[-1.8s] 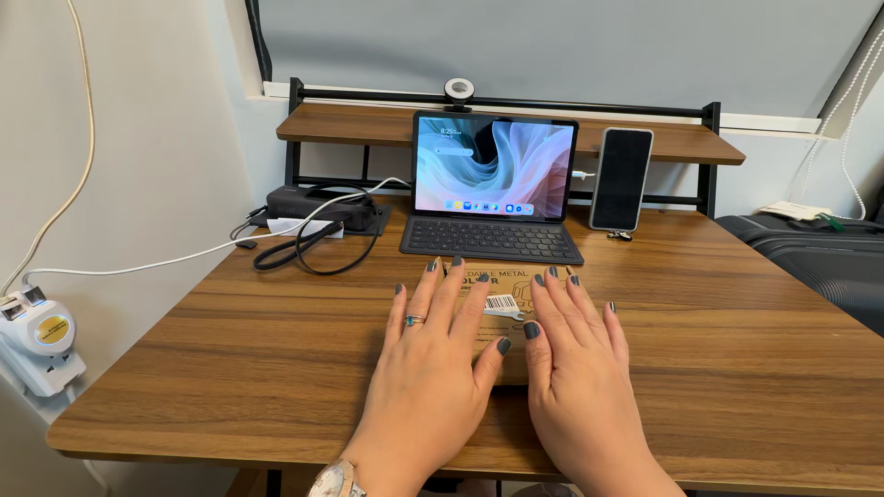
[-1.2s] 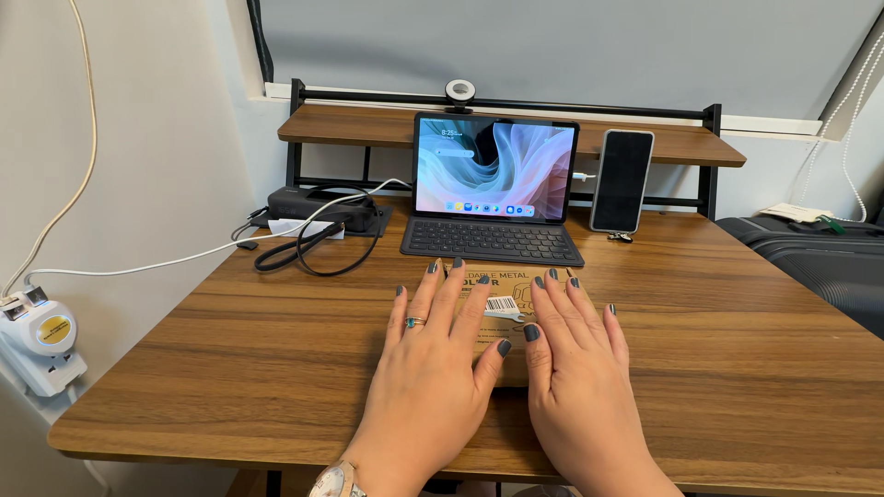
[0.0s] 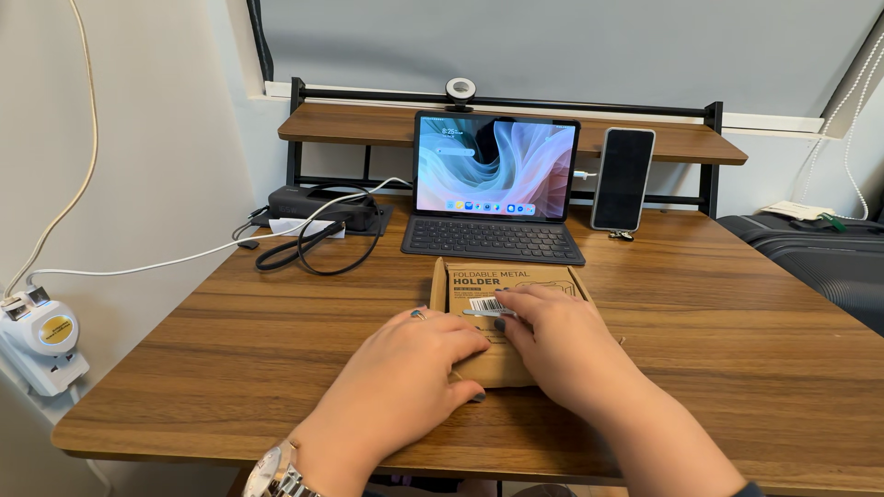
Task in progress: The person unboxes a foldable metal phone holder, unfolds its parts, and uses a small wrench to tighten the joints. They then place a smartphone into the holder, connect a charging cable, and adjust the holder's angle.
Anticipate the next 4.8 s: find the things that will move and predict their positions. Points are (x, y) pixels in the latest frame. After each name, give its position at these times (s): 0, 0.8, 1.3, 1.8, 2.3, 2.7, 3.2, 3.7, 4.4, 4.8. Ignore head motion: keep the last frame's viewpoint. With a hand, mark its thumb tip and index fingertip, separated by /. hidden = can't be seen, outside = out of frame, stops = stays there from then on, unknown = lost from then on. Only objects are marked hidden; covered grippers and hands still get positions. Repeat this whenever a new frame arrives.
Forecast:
brown cardboard box: (507, 327) (508, 326) (504, 326) (516, 302) (504, 289) (505, 287) (503, 280) (507, 274) (527, 303) (528, 304)
dark foldable metal holder: hidden hidden hidden (510, 329) (497, 328) (494, 329) (492, 329) (499, 324) (505, 293) (511, 289)
left hand: (473, 396)/(476, 353) (475, 393)/(484, 376) (462, 368)/(477, 359) (481, 211)/(489, 200) (466, 201)/(423, 216) (469, 195)/(460, 227) (463, 213)/(470, 207) (440, 275)/(462, 243) (447, 279)/(444, 265) (478, 290)/(441, 269)
right hand: (508, 322)/(502, 299) (506, 332)/(493, 311) (533, 297)/(507, 283) (698, 217)/(682, 261) (517, 351)/(520, 331) (512, 376)/(519, 338) (504, 380)/(511, 346) (522, 364)/(525, 345) (531, 298)/(533, 288) (531, 286)/(532, 281)

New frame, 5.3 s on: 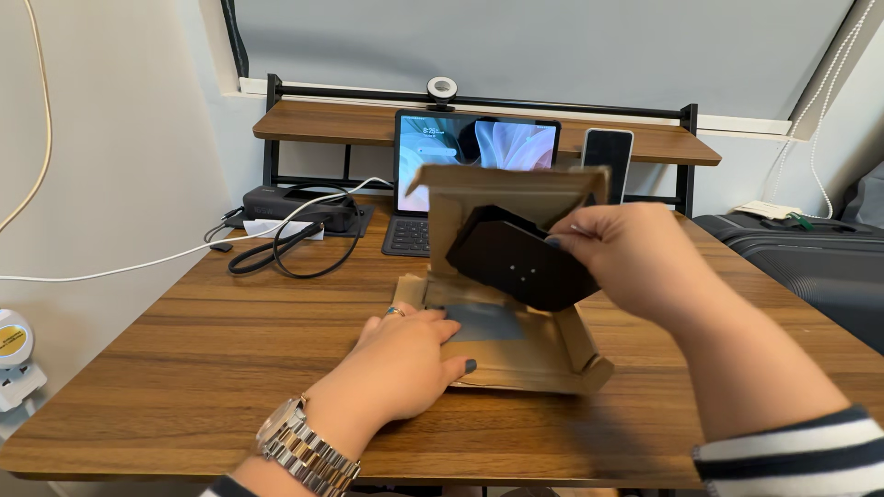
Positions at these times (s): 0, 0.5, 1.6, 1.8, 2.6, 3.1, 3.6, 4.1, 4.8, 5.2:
brown cardboard box: (503, 301) (489, 291) (479, 300) (476, 305) (300, 329) (278, 338) (293, 315) (286, 324) stops
dark foldable metal holder: (522, 260) (559, 237) (594, 279) (585, 281) (520, 309) (487, 328) (496, 325) (510, 325) (500, 325) (520, 340)
left hand: (467, 366)/(453, 327) (470, 341)/(463, 305) (441, 296)/(427, 307) (482, 392)/(463, 308) (284, 411)/(293, 350) (215, 306)/(246, 335) (248, 327)/(160, 257) (525, 373)/(492, 263) (500, 299)/(462, 278) (463, 324)/(457, 322)
right hand: (555, 241)/(551, 241) (588, 207)/(591, 208) (655, 267)/(647, 258) (632, 268)/(634, 257) (577, 308)/(568, 297) (514, 363)/(516, 347) (587, 306)/(583, 312) (607, 308)/(585, 311) (584, 336)/(563, 326) (607, 323)/(593, 312)

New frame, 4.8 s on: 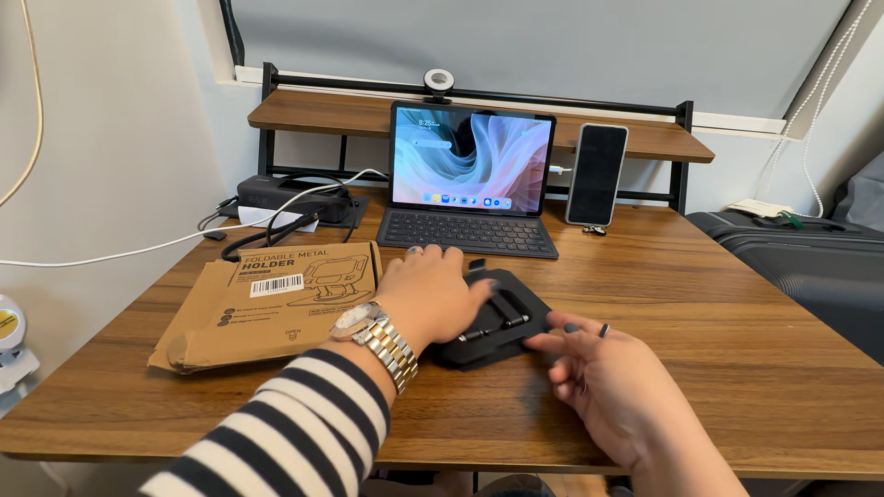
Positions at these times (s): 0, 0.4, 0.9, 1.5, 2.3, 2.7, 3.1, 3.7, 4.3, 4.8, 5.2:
dark foldable metal holder: (489, 318) (509, 332) (509, 345) (505, 327) (489, 287) (487, 307) (496, 301) (493, 285) (501, 245) (494, 266) (485, 266)
left hand: (490, 291)/(453, 271) (453, 316)/(447, 314) (450, 313)/(452, 291) (449, 258)/(447, 249) (405, 209)/(498, 228) (404, 229)/(494, 261) (424, 239)/(473, 278) (432, 256)/(484, 275) (476, 302)/(472, 222) (437, 284)/(444, 255) (426, 293)/(445, 276)
right hand: (571, 329)/(551, 318) (594, 316)/(580, 306) (527, 357)/(558, 351) (541, 302)/(543, 315) (531, 277)/(529, 286) (534, 283)/(543, 294) (547, 261)/(556, 273) (559, 243)/(564, 257) (573, 244)/(566, 257) (596, 220)/(581, 260) (572, 185)/(574, 220)

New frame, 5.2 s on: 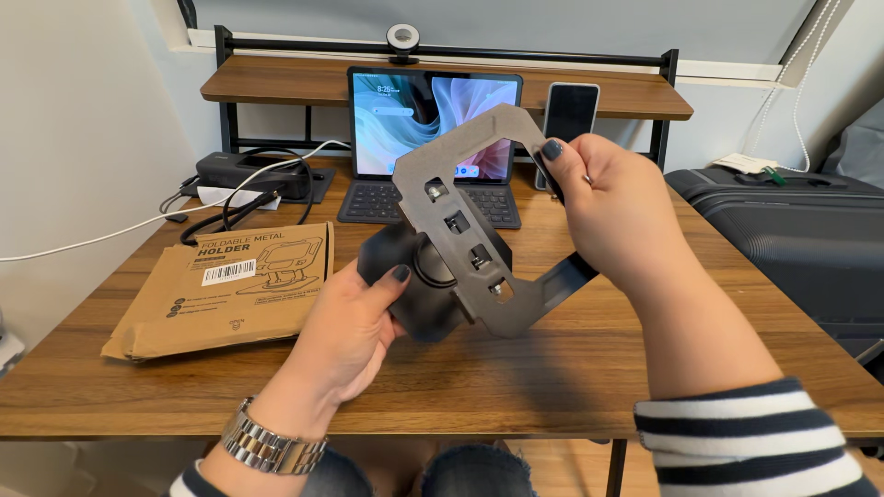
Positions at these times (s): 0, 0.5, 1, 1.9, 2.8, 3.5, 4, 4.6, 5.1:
dark foldable metal holder: (467, 235) (485, 267) (461, 282) (458, 284) (445, 271) (460, 277) (460, 266) (456, 248) (461, 252)
left hand: (403, 265)/(424, 247) (361, 286)/(373, 254) (415, 250)/(429, 259) (395, 326)/(395, 308) (453, 375)/(438, 349) (441, 375)/(442, 354) (439, 358)/(433, 366) (448, 354)/(441, 343) (448, 349)/(446, 336)
right hand: (550, 148)/(555, 184) (529, 165)/(522, 202) (485, 177)/(503, 211) (449, 197)/(488, 221) (417, 194)/(470, 199) (473, 288)/(479, 284) (483, 265)/(491, 257) (485, 231)/(492, 237) (489, 240)/(493, 238)

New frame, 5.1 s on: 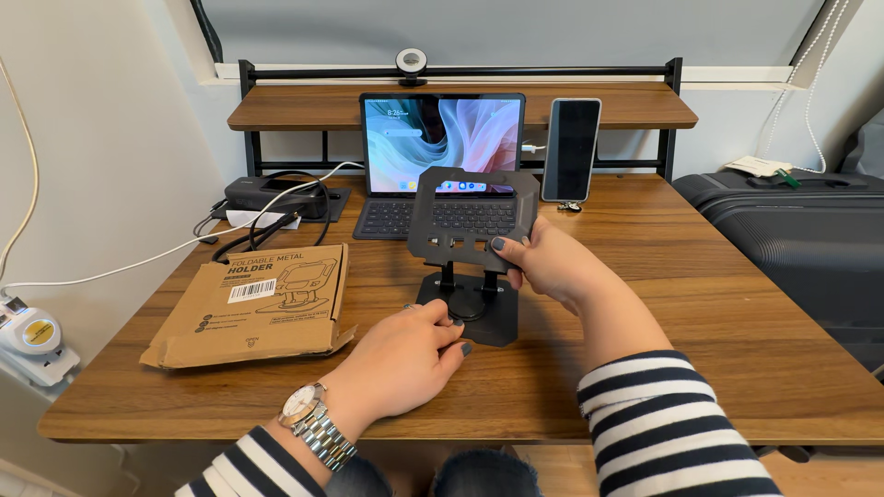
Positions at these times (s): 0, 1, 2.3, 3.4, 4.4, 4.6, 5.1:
brown cardboard box: (253, 306) (253, 306) (253, 306) (270, 293) (275, 320) (275, 320) (255, 322)
small silver wrench: hidden hidden hidden (477, 352) (425, 317) (426, 313) (406, 317)
left hand: (458, 350)/(457, 337) (419, 244)/(424, 227) (385, 265)/(378, 229) (168, 248)/(166, 241) (301, 312)/(309, 277) (351, 267)/(361, 243) (371, 302)/(373, 292)
right hand: (497, 243)/(501, 242) (526, 260)/(528, 238) (533, 264)/(547, 253) (499, 307)/(482, 300) (424, 327)/(433, 333) (420, 329)/(429, 334) (400, 334)/(407, 332)

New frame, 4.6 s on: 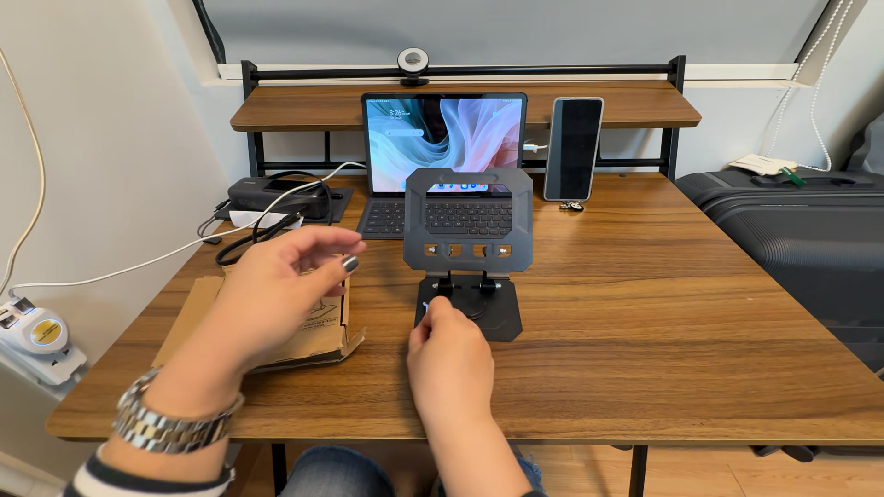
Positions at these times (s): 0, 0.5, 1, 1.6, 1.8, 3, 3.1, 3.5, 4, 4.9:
dark foldable metal holder: (468, 255) (468, 255) (468, 255) (484, 249) (464, 237) (426, 239) (439, 251) (459, 280) (451, 296) (441, 279)
small silver wrench: (425, 309) (406, 313) (402, 323) (402, 323) (402, 323) (431, 417) (445, 395) (540, 292) (509, 282) (496, 271)
left hand: (350, 263)/(361, 240) (372, 299)/(375, 289) (376, 281)/(375, 253) (396, 266)/(398, 222) (431, 280)/(435, 253) (401, 257)/(409, 248) (415, 266)/(422, 257) (425, 292)/(435, 290) (400, 328)/(422, 260) (409, 280)/(407, 260)
right hand: (421, 325)/(430, 330) (400, 330)/(408, 328) (446, 298)/(447, 292) (544, 212)/(537, 221) (533, 200)/(523, 206) (474, 443)/(454, 420) (493, 419)/(464, 390) (540, 313)/(539, 304) (516, 300)/(513, 297) (511, 265)/(512, 267)

